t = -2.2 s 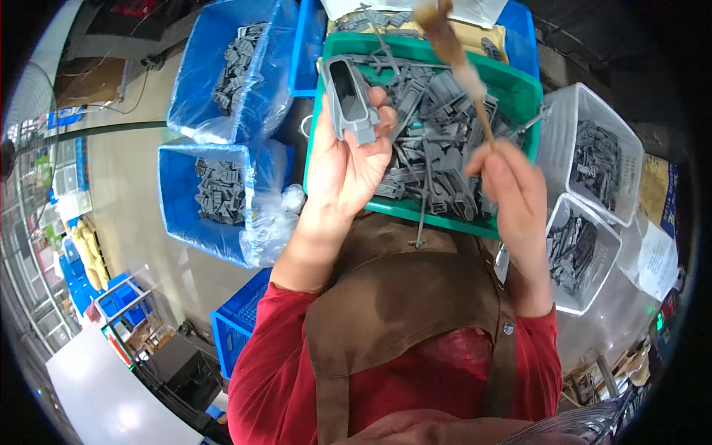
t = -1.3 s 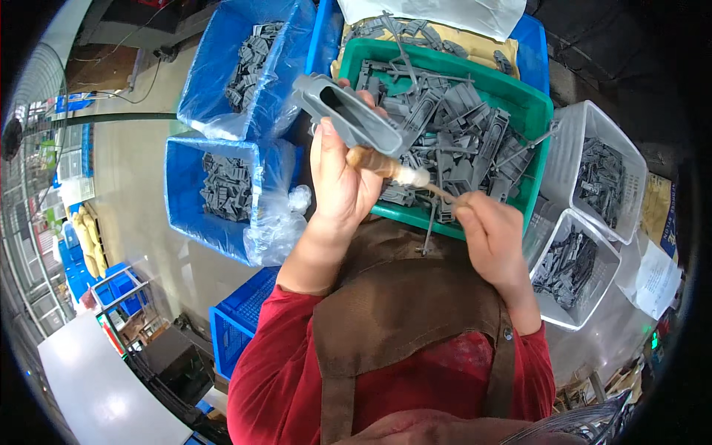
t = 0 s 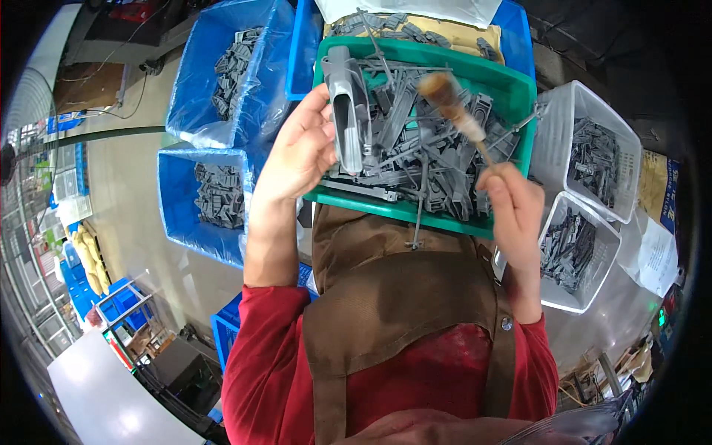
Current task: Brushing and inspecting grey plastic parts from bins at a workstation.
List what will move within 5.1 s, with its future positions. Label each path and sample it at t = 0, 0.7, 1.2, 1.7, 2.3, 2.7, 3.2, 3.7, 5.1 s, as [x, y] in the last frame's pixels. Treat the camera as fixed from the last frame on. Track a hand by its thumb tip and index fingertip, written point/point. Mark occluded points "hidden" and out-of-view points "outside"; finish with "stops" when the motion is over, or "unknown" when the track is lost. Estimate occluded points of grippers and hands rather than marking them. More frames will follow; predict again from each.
wooden stick tool with taped head: [467, 125] [384, 186] [383, 188] [527, 130] [528, 81] [511, 76] [519, 103] [435, 135] [416, 176]
hollow grey plastic housing: [347, 109] [334, 109] [312, 118] hidden hidden hidden hidden hidden hidden
hollow grey plastic housing: hidden hidden hidden [359, 157] [388, 113] [452, 177] [373, 110] [337, 104] [311, 113]
left hand: [338, 123]/[346, 85] [324, 125]/[353, 87] [301, 128]/[330, 94] [330, 91]/[322, 65] [375, 119]/[359, 79] [408, 145]/[432, 127] [347, 109]/[368, 93] [321, 110]/[344, 95] [303, 122]/[313, 97]
right hand: [494, 177]/[485, 183] [440, 204]/[441, 205] [447, 206]/[448, 204] [530, 178]/[521, 186] [503, 164]/[494, 142] [491, 172]/[452, 134] [508, 171]/[489, 150] [483, 173]/[481, 174] [450, 203]/[446, 212]

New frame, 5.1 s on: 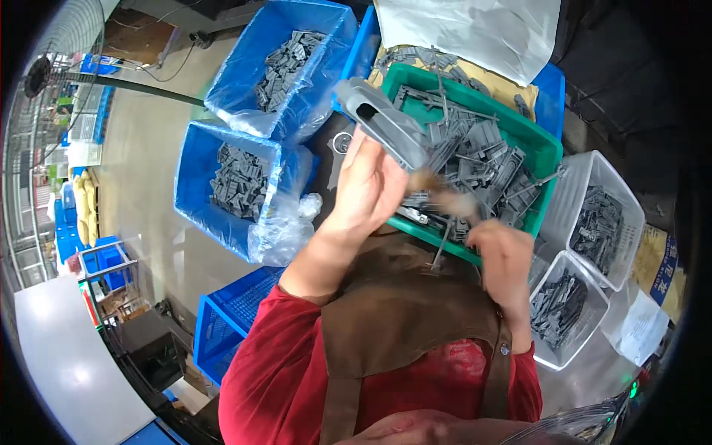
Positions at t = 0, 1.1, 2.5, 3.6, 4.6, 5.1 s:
wooden stick tool with taped head: [456, 204] [502, 156] [605, 151] [577, 149] [431, 227] [418, 240]
hollow grey plastic housing: hidden hidden [539, 195] [474, 133] [406, 148] [355, 119]
left hand: [371, 129]/[385, 109] [373, 183]/[393, 156] unknown
right hand: [480, 233]/[474, 241] [517, 214]/[508, 221] [564, 192]/[555, 174] [562, 229]/[561, 211] [476, 253]/[473, 248] [478, 256]/[475, 251]

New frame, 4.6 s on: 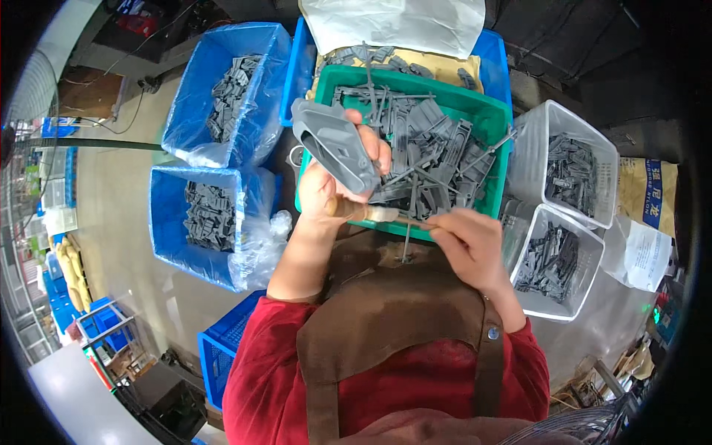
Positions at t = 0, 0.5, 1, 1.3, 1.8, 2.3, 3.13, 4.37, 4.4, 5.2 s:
wooden stick tool with taped head: [385, 215] [377, 231] [489, 164] [489, 162] [483, 155] [447, 160] [437, 181] [493, 132] [493, 132] [519, 108]
hollow grey plastic housing: [335, 145] [284, 131] hidden hidden hidden hidden hidden hidden hidden hidden
hollow grey plastic housing: hidden [368, 169] [368, 167] [365, 155] [376, 156] [357, 187] [348, 179] hidden hidden hidden
left hand: [320, 156]/[355, 111] [273, 136]/[286, 100] [366, 172]/[359, 137] [361, 178]/[351, 129] [363, 161]/[365, 146] [339, 191]/[314, 181] [329, 185]/[301, 179] [358, 185]/[365, 168] [353, 176]/[361, 158] [407, 208]/[420, 183]
right hand: [437, 229]/[433, 225] [442, 232]/[437, 227] [498, 201]/[491, 199] [499, 198]/[490, 198] [500, 192]/[492, 194] [485, 191]/[486, 185] [476, 198]/[473, 193] [508, 182]/[500, 180] [505, 184]/[497, 183] [508, 162]/[507, 153]

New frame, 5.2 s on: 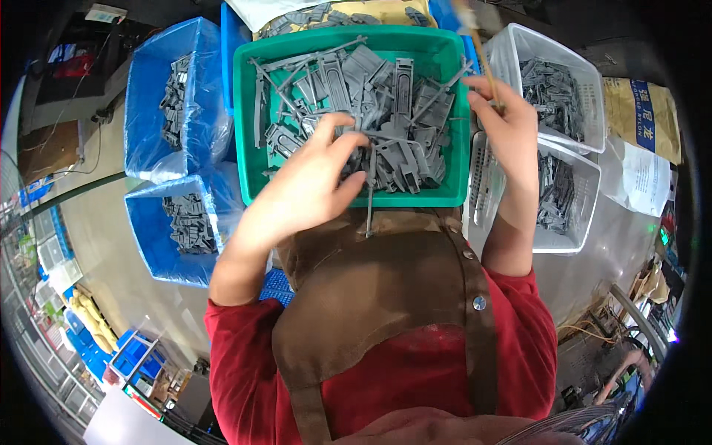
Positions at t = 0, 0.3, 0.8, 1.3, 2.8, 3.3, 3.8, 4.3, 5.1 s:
wooden stick tool with taped head: [473, 33] [413, 43] [454, 23] [474, 29] outside outside outside outside [483, 3]
bunch of grey plastic sprues: [372, 145] [362, 125] [355, 114] [306, 99] [285, 235] [294, 239] [293, 251] [244, 375] hidden
grey plastic sprue with attached parts: [441, 93] [434, 96] [434, 75] [439, 75] hidden hidden hidden hidden hidden
left hand: [360, 175]/[368, 145] [360, 162]/[354, 143] [355, 140]/[355, 121] [314, 129]/[303, 122] [271, 237]/[269, 231] [296, 241]/[299, 234] [292, 263]/[296, 260] [237, 379]/[241, 376] [300, 189]/[299, 177]
right hand: [472, 97]/[469, 87] [455, 93]/[455, 76] [447, 93]/[455, 85] [458, 98]/[465, 92] [398, 57]/[389, 78] [425, 67]/[416, 79] [433, 75]/[424, 87] [441, 55]/[430, 67] [498, 78]/[485, 82]

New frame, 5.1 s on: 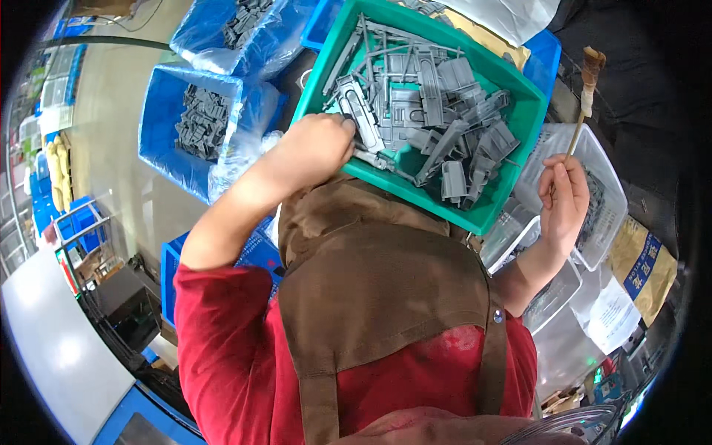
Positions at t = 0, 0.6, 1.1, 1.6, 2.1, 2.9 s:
wooden stick tool with taped head: [585, 105] [576, 112] [559, 95] [425, 55] [572, 86] [586, 86]
bunch of grey plastic sprues: [378, 53] [382, 54] [388, 48] [352, 51] [387, 40] [359, 31]
thin grey plastic sprue: hidden hidden hidden [441, 120] [485, 126] [498, 114]
left hand: [346, 146]/[350, 135] [372, 76]/[367, 56] [377, 87]/[395, 57] [358, 83]/[363, 55] [392, 58]/[400, 36] [388, 44]/[372, 21]
right hand: [560, 162]/[548, 158] [551, 171]/[540, 168] [527, 161]/[526, 151] [452, 117]/[454, 111] [517, 140]/[514, 136] [527, 131]/[523, 124]

